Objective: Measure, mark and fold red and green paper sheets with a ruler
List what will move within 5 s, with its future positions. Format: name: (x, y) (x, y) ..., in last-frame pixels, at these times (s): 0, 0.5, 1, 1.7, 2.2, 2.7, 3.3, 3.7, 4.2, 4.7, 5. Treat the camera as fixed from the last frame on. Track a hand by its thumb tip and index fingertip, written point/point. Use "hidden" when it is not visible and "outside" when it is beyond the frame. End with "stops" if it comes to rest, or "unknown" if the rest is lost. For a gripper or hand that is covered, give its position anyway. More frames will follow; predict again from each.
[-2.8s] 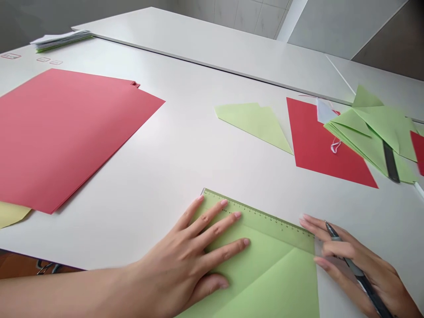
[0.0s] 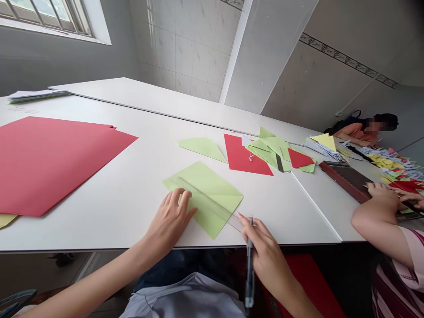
creased light green paper sheet: (204, 194) (203, 196) (204, 195) (211, 181) (203, 176) (199, 177) (211, 192) (210, 189) stops
clear plastic ruler: (212, 208) (213, 214) (248, 187) (263, 188) (245, 205) (243, 199) (249, 197) (261, 211) (245, 203) (244, 200) (244, 198)
black and grey pen: (250, 262) (259, 268) (274, 233) (296, 251) (282, 253) (273, 239) (283, 247) (297, 271) (283, 244) (282, 236) (282, 233)
left hand: (193, 206)/(193, 199) (189, 213)/(190, 215) (202, 235)/(205, 202) (212, 184)/(208, 169) (204, 178)/(207, 173) (204, 185)/(214, 177) (211, 204)/(220, 197) (207, 202)/(218, 195) (197, 195)/(214, 196) (203, 198)/(214, 196) (203, 197)/(212, 196)
right hand: (256, 239)/(235, 216) (258, 255)/(240, 243) (274, 219)/(268, 219) (288, 229)/(295, 240) (274, 234)/(268, 216) (268, 223)/(260, 218) (277, 230)/(283, 241) (289, 247)/(282, 238) (276, 226)/(266, 219) (274, 219)/(268, 223) (276, 217)/(264, 206)

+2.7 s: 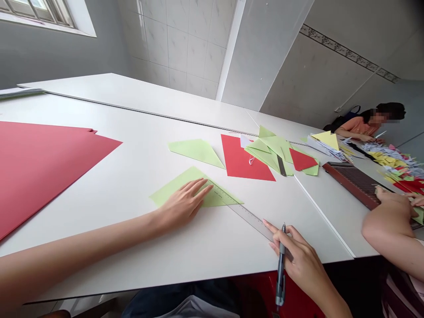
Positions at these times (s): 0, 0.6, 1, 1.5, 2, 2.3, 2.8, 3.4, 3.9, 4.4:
creased light green paper sheet: (193, 189) (207, 208) (206, 204) (206, 204) (208, 203) (209, 202) (209, 198) (211, 199) (207, 207) (202, 208)
clear plastic ruler: (244, 213) (251, 210) (265, 226) (247, 217) (245, 212) (245, 211) (240, 204) (251, 203) (236, 224) (215, 228)
black and grey pen: (282, 265) (294, 278) (311, 305) (292, 270) (291, 259) (291, 256) (292, 250) (302, 261) (293, 304) (262, 288)
left hand: (199, 198)/(211, 187) (208, 223)/(218, 213) (203, 222)/(215, 210) (191, 212)/(211, 211) (198, 215)/(211, 211) (198, 214)/(209, 211) (199, 210)/(210, 207) (202, 210)/(213, 192) (190, 202)/(195, 195) (179, 214)/(194, 203)
right hand: (275, 244)/(264, 236) (285, 254)/(293, 268) (299, 273)/(291, 261) (284, 246)/(271, 237) (280, 237)/(273, 241) (283, 234)/(268, 221) (286, 231)/(270, 210) (290, 238)/(292, 247) (278, 279)/(286, 299) (255, 274)/(239, 250)

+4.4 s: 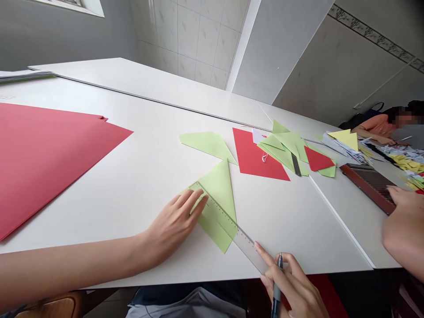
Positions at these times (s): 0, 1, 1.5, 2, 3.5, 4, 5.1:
creased light green paper sheet: (215, 203) (214, 202) (215, 203) (215, 203) (220, 197) (219, 196) (223, 198)
clear plastic ruler: (229, 225) (225, 227) (224, 228) (224, 227) (231, 225) (261, 221) hidden
black and grey pen: (278, 290) (274, 291) (274, 292) (274, 294) (286, 305) (303, 307) hidden
left hand: (191, 209)/(207, 197) (193, 211)/(201, 202) (190, 214)/(212, 201) (190, 212)/(211, 200) (204, 207)/(212, 181) (191, 211)/(209, 198) (189, 208)/(207, 202)
right hand: (270, 275)/(254, 249) (266, 278)/(253, 270) (264, 279)/(252, 267) (264, 275)/(250, 252) (271, 274)/(283, 295) (288, 280)/(301, 302) unknown

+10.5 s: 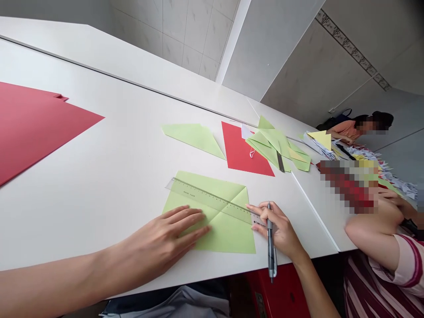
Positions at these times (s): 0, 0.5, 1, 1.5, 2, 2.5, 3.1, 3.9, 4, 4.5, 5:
creased light green paper sheet: (210, 212) (203, 211) (200, 215) (199, 216) (201, 213) (199, 211) (199, 214) (197, 211) (196, 213) (200, 219) (199, 218)
clear plastic ruler: (215, 203) (221, 191) (221, 196) (214, 208) (213, 207) (228, 188) (201, 217) (201, 229) (200, 234) (183, 246) (183, 245)
black and grey pen: (270, 242) (266, 234) (265, 240) (245, 239) (245, 246) (248, 220) (236, 252) (237, 186) (238, 181) stops
left hand: (190, 241)/(213, 233) (181, 232)/(203, 226) (187, 239)/(198, 228) (183, 234)/(202, 220) (164, 222)/(199, 200) (167, 224)/(201, 207) (181, 233)/(208, 212) (166, 224)/(195, 213) (164, 226)/(194, 215) (153, 261)/(184, 234) (157, 266)/(187, 235)
right hand: (254, 224)/(263, 229) (256, 215)/(258, 223) (252, 222)/(257, 231) (234, 224)/(231, 230) (236, 224)/(228, 231) (240, 204)/(230, 199) (224, 223)/(214, 219) (205, 174)/(202, 157) (190, 184)/(188, 163) (188, 192)/(182, 173) (188, 192)/(183, 173)

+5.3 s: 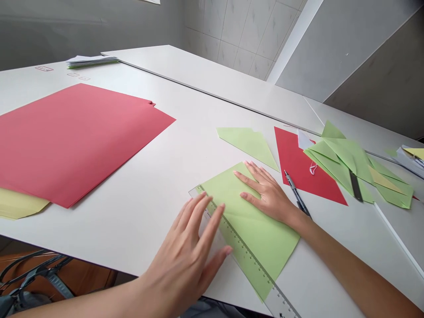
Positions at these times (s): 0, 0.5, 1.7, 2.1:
left hand: (226, 246)/(225, 208) (230, 238)/(212, 197) stops

